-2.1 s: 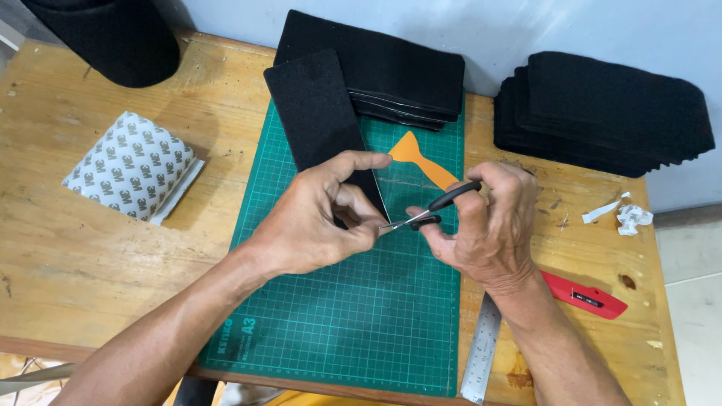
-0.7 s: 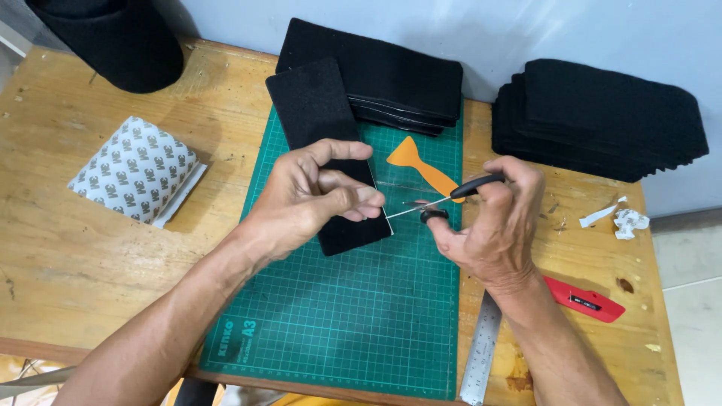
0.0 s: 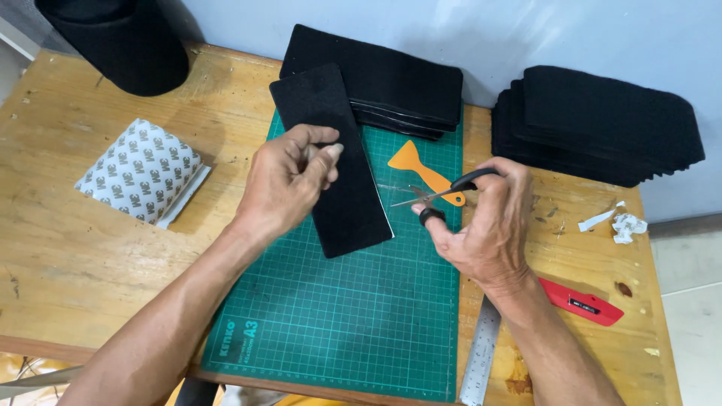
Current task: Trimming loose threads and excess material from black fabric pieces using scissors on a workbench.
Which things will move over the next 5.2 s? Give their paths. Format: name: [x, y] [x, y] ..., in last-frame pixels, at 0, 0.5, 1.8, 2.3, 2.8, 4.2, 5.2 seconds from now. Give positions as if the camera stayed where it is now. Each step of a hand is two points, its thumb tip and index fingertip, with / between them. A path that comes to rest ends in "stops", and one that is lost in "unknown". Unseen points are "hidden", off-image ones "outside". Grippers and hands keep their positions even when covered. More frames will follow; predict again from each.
small black-handled scissors: [433, 197] [434, 196] [436, 198] [416, 210] stops
black rectangular fabric piece: [332, 160] [345, 167] [293, 77] [262, 77] [267, 82] [285, 93] [266, 76]
left hand: [335, 153]/[341, 140] [337, 184]/[292, 141] [354, 156]/[335, 122] [348, 145]/[328, 116] [352, 149]/[332, 119] [357, 159]/[338, 129] [350, 150]/[331, 121]
right hand: [429, 202]/[469, 187] [421, 206]/[466, 190] [424, 222]/[417, 217] [411, 236]/[399, 247] [407, 233]/[395, 248] [416, 233]/[396, 246] [409, 234]/[407, 255]

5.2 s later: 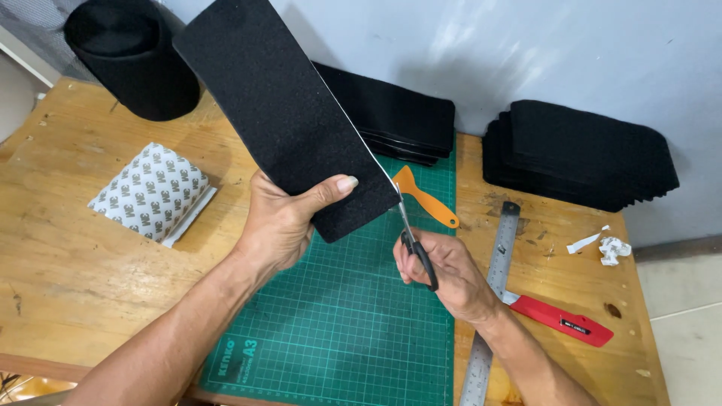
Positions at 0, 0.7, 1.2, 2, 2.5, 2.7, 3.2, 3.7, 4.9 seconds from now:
black rectangular fabric piece: [287, 115] [284, 115] [282, 115] [283, 116] [290, 122] [298, 125] [288, 121] [298, 122] [302, 126]
left hand: [351, 175]/[334, 148] [350, 179]/[334, 153] [350, 174]/[332, 152] [350, 178]/[333, 151] [360, 196]/[343, 164] [359, 197]/[343, 166] [358, 193]/[340, 157] stops
right hand: [406, 255]/[404, 275] [403, 256]/[402, 277] [403, 258]/[406, 278] [403, 260]/[406, 280] [411, 258]/[401, 278] [412, 258]/[403, 277] [402, 261]/[408, 280] [419, 261]/[402, 283] [426, 261]/[404, 288]

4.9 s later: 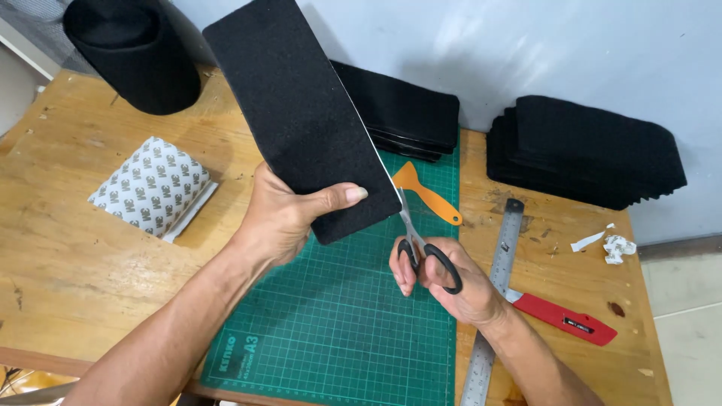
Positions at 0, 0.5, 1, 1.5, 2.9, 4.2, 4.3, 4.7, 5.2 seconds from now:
small black-handled scissors: [414, 237] [410, 235] [409, 237] [409, 234] [425, 238] [411, 233] [415, 234] [462, 204] [423, 240]
black rectangular fabric piece: [305, 120] [303, 118] [302, 116] [301, 116] [301, 117] [325, 139] [329, 141] [325, 146] [322, 143]
left hand: [362, 190]/[344, 154] [361, 192]/[342, 153] [358, 196]/[341, 155] [359, 198]/[344, 157] [356, 186]/[336, 148] [368, 208]/[354, 165] [370, 209]/[358, 168] [358, 184]/[346, 150] [361, 178]/[348, 148]
right hand: [429, 258]/[406, 285] [410, 260]/[408, 282] [406, 261]/[407, 283] [402, 265]/[413, 284] [437, 261]/[427, 284] [405, 261]/[415, 282] [420, 253]/[417, 279] [483, 227]/[449, 254] [434, 263]/[431, 283]

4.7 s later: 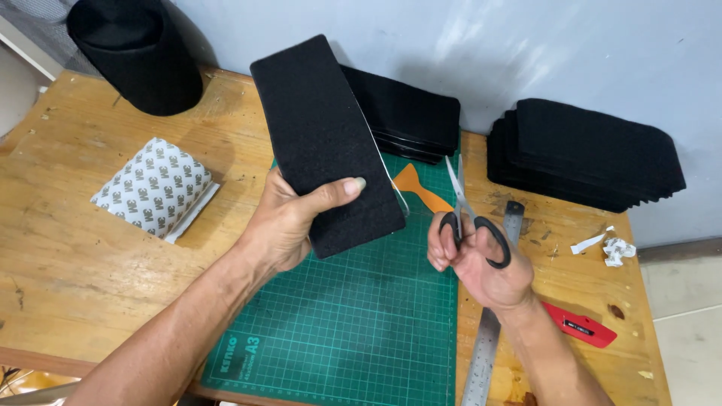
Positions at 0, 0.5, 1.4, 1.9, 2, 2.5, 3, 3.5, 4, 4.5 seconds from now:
small black-handled scissors: [464, 206] [425, 242] [417, 237] [424, 235] [426, 233] [424, 239] [424, 238] [418, 239] stops
black rectangular fabric piece: [328, 148] [326, 145] [344, 159] [352, 175] [347, 167] [343, 170] [352, 175] [340, 163] [335, 156] [332, 156]
left hand: [361, 185]/[348, 152] [364, 180]/[351, 150] [378, 207]/[370, 178] [368, 191]/[363, 175] [370, 191]/[363, 174] [367, 196]/[355, 172] [379, 211]/[369, 182] [367, 194]/[358, 175] stops
right hand: [485, 229]/[451, 256] [436, 264]/[433, 285] [405, 262]/[417, 282] [429, 254]/[419, 281] [440, 250]/[420, 280] [429, 257]/[419, 283] [428, 258]/[422, 284] [413, 263]/[413, 280] [410, 262]/[418, 281] [405, 260]/[414, 282]

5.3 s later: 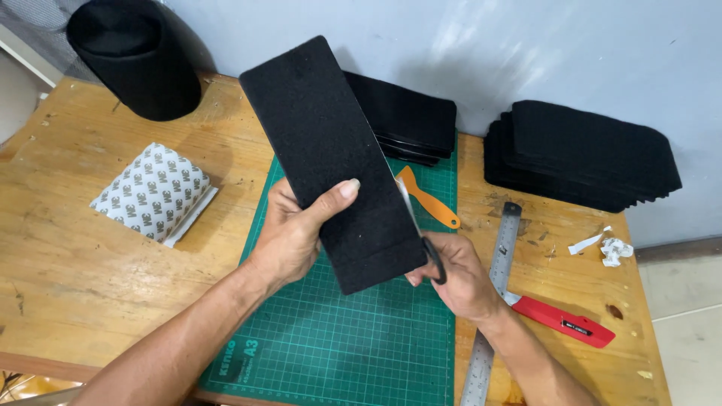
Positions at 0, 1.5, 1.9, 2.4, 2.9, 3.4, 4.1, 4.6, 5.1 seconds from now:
small black-handled scissors: [420, 233] [409, 246] [410, 245] [406, 251] [406, 262] [440, 204] [419, 204] [413, 207] [412, 207]
black rectangular fabric piece: [334, 166] [380, 180] [386, 180] [390, 182] [368, 169] [375, 195] [384, 211] stops
thin white trimmed strip: hidden [380, 212] [379, 215] [378, 218] [377, 222] [378, 227] [364, 221] [370, 231] [374, 230]
left hand: [351, 186]/[348, 174] [382, 236]/[384, 228] [391, 254]/[397, 225] [388, 248]/[392, 237] [375, 215]/[374, 223] [376, 223]/[378, 219] [363, 210]/[364, 198] [369, 237]/[373, 216] [376, 241]/[367, 218]
right hand: [408, 260]/[418, 279] [429, 260]/[418, 296] [438, 256]/[411, 299] [435, 260]/[410, 305] [440, 275]/[417, 318] [419, 240]/[441, 210] [412, 234]/[430, 204] stops

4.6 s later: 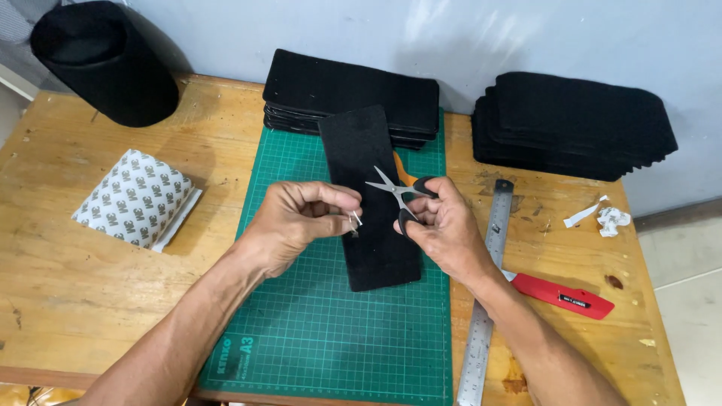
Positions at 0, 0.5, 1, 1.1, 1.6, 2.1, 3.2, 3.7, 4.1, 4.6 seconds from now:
thin white trimmed strip: [354, 221] [358, 220] [347, 191] [342, 197] [337, 192] [332, 187] hidden hidden hidden hidden
left hand: [354, 227]/[355, 206] [361, 230]/[351, 208] [344, 191]/[343, 183] [339, 187]/[338, 179] [339, 184]/[332, 181] [330, 187]/[331, 165] [346, 204]/[331, 175] [354, 213]/[347, 190] [350, 210]/[354, 184] [370, 252]/[382, 217]

